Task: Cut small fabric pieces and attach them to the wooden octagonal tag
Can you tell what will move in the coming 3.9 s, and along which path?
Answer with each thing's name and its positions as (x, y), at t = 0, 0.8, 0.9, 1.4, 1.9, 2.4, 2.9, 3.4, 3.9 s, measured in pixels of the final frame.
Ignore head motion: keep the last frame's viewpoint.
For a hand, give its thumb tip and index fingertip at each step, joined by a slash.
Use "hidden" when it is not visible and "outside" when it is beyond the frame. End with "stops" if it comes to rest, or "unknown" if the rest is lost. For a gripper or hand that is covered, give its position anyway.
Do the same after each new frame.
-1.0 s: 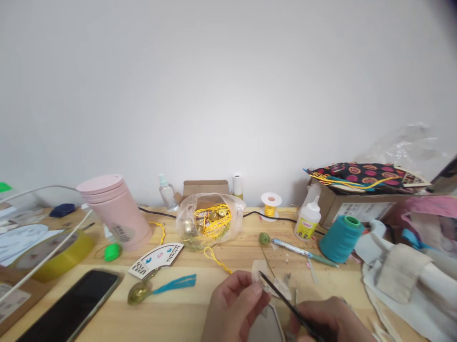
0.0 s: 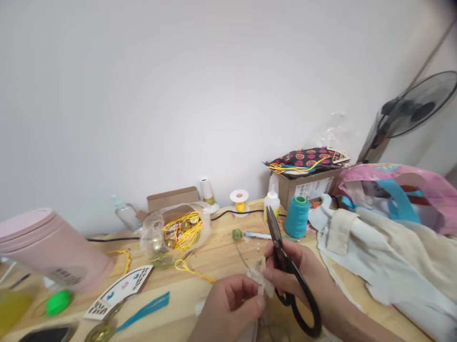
black scissors: (286, 265) (281, 267) (281, 264) (266, 289) (269, 291) (272, 293) stops
small sheer white fabric piece: (263, 282) (254, 279) (249, 275) (226, 260) (227, 263) (228, 271) (225, 273) stops
left hand: (271, 296)/(266, 302) (257, 281)/(255, 283) (250, 277)/(245, 278) (227, 262)/(228, 265) (230, 266)/(231, 271) (228, 266)/(226, 270) (227, 271)/(224, 275) (227, 272)/(223, 275) (229, 274)/(225, 279)
right hand: (260, 270)/(265, 259) (257, 272)/(262, 259) (261, 267)/(263, 260) (259, 295)/(269, 315) (263, 293)/(261, 313) (262, 312)/(278, 321) (259, 317)/(282, 326) (260, 325)/(282, 332) (263, 324)/(286, 329)

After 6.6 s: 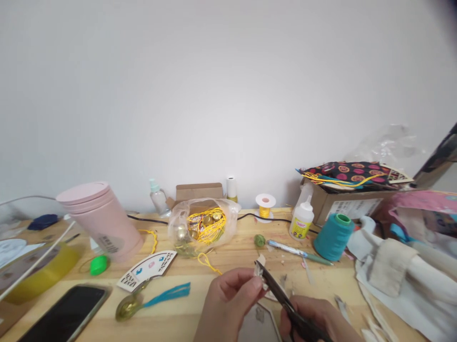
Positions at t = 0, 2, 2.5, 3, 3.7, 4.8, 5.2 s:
black scissors: (290, 309) (293, 311) hidden hidden (318, 312) (321, 293) (311, 301)
small sheer white fabric piece: (260, 269) (269, 281) (268, 283) (262, 282) (288, 320) (275, 294) (254, 274)
left hand: (263, 276)/(265, 281) (267, 289)/(264, 286) (268, 288)/(266, 287) (263, 280)/(265, 282) (285, 319)/(281, 331) (276, 287)/(270, 290) (257, 267)/(257, 276)
right hand: (308, 339)/(289, 340) outside/(292, 337) unknown

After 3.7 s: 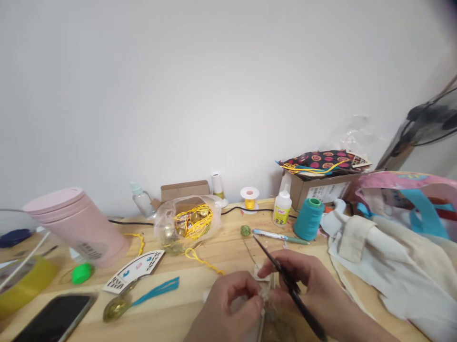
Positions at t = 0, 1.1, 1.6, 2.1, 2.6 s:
black scissors: (289, 284) (292, 268) (285, 277) (293, 264) (284, 270)
small sheer white fabric piece: (264, 294) (253, 275) (235, 261) (247, 275) (262, 279)
left hand: (262, 295)/(259, 305) (253, 268)/(249, 273) (238, 254)/(238, 263) (250, 265)/(246, 274) (249, 266)/(255, 275)
right hand: (271, 292)/(265, 278) (269, 277)/(269, 260) (269, 317)/(264, 282) (274, 275)/(271, 259) (265, 289)/(265, 272)

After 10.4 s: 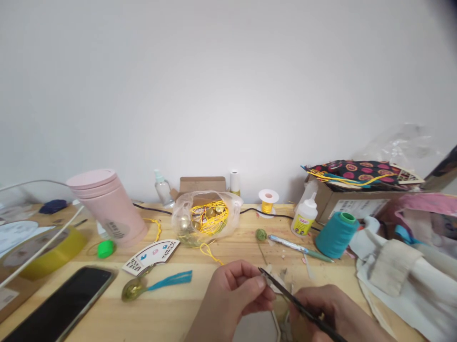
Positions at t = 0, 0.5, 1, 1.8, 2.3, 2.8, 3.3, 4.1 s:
black scissors: (297, 304) (295, 304) (299, 307) (322, 293) (318, 285) stops
small sheer white fabric piece: (269, 280) (262, 274) (271, 284) (276, 283) (291, 303) (290, 309) (283, 314) (270, 331)
left hand: (271, 277)/(263, 284) (263, 270)/(258, 277) (274, 280)/(266, 288) (272, 277)/(268, 277) (302, 308)/(293, 316) (297, 310)/(297, 305) (292, 322)/(297, 311) (284, 329)/outside
right hand: (317, 341)/(304, 332) outside/(307, 330) outside/(301, 330) (327, 294)/(307, 281) (292, 301)/(292, 314) (293, 310)/(291, 321) (292, 313)/(293, 318) (296, 288)/(295, 303)

